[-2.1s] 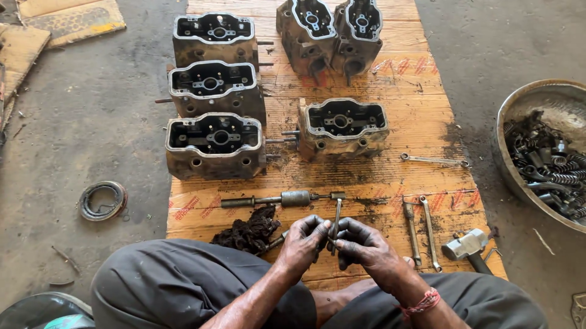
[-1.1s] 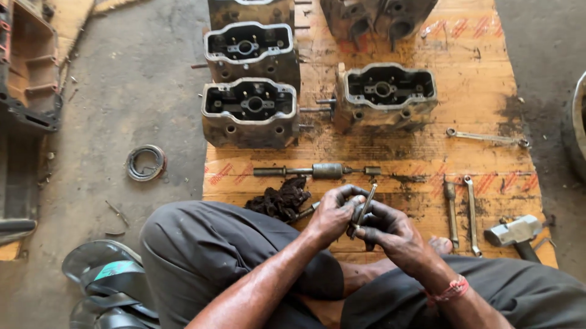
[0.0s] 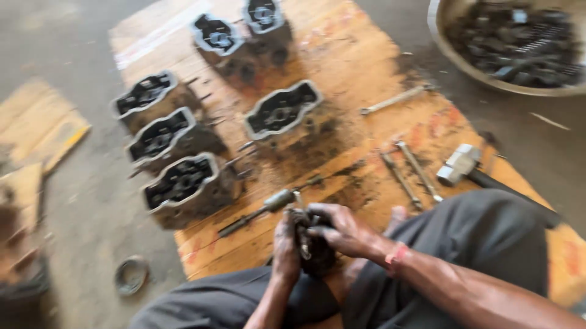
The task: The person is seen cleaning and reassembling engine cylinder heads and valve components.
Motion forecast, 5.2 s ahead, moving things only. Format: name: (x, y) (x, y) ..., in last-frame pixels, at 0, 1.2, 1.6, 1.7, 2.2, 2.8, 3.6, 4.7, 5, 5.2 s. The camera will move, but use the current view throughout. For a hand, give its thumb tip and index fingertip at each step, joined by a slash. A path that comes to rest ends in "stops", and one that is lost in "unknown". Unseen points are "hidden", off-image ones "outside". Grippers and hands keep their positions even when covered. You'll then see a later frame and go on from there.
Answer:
dark oily rag: (315, 247) (315, 264) (313, 257) (316, 257) (323, 261) (325, 268) (334, 261) (308, 254) (350, 242) (362, 209)
small T-shaped metal rod tool: (301, 219) (312, 248) (321, 222) (321, 222) (312, 227) (308, 236) (320, 210) (362, 210) stops
left hand: (290, 217)/(301, 214) (305, 230)/(307, 228) (286, 229)/(298, 225) (287, 229)/(303, 223) (312, 228)/(314, 230) (318, 232)/(322, 232) (323, 234)/(322, 238) (274, 220)/(313, 204) (285, 235)/(339, 209) (267, 239)/(322, 205)
right hand: (310, 232)/(307, 224) (321, 256)/(313, 249) (322, 233)/(318, 230) (324, 233)/(321, 231) (322, 240)/(321, 237) (319, 253)/(319, 243) (333, 225)/(337, 222) (296, 273)/(294, 217) (322, 195)/(323, 187) (345, 175)/(343, 173)

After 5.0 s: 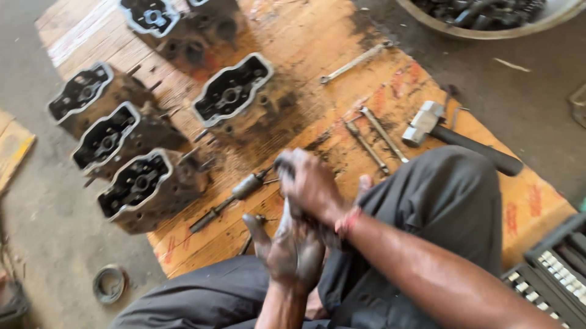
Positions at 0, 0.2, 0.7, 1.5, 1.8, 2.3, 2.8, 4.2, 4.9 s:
dark oily rag: (307, 212) (310, 179) (357, 107) (333, 119) (330, 120) (273, 192) (301, 175) (290, 229) (303, 206)
small T-shaped metal rod tool: (272, 181) (272, 181) (272, 181) hidden hidden (248, 197) (200, 209) (260, 231) (259, 175)
left hand: (240, 217)/(294, 182) (217, 223)/(275, 182) (283, 199)/(287, 180) (303, 184)/(293, 178) (289, 188)/(286, 175) (257, 197)/(257, 192) (180, 214)/(179, 208) (245, 217)/(233, 185) (292, 219)/(284, 200)
right hand: (277, 171)/(279, 163) (293, 147)/(294, 145) (345, 110)/(345, 94) (328, 101)/(327, 103) (326, 104)/(325, 103) (270, 206)/(259, 173) (301, 190)/(301, 172) (297, 248)/(256, 227) (284, 174)/(279, 177)

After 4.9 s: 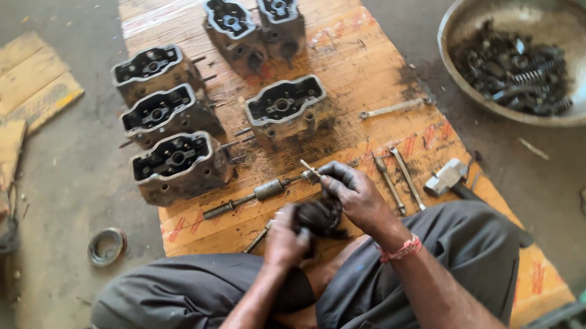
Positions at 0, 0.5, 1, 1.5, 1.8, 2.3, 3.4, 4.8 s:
dark oily rag: (317, 218) (289, 234) (292, 235) (288, 242) (289, 240) (296, 242) (292, 231) (298, 230)
small T-shaped metal rod tool: (314, 172) (285, 199) (279, 217) (273, 233) (278, 229) (290, 232) (323, 191) (292, 203)
left hand: (303, 228)/(300, 207) (266, 204)/(285, 196) (267, 200)/(284, 213) (250, 207)/(278, 207) (254, 208)/(281, 210) (268, 203)/(285, 213) (258, 201)/(274, 203) (268, 200)/(278, 191)
right hand: (321, 180)/(314, 183) (296, 207)/(293, 212) (278, 220)/(276, 223) (279, 236)/(274, 232) (280, 234)/(278, 233) (293, 230)/(287, 229) (308, 181)/(301, 191) (294, 208)/(293, 198)

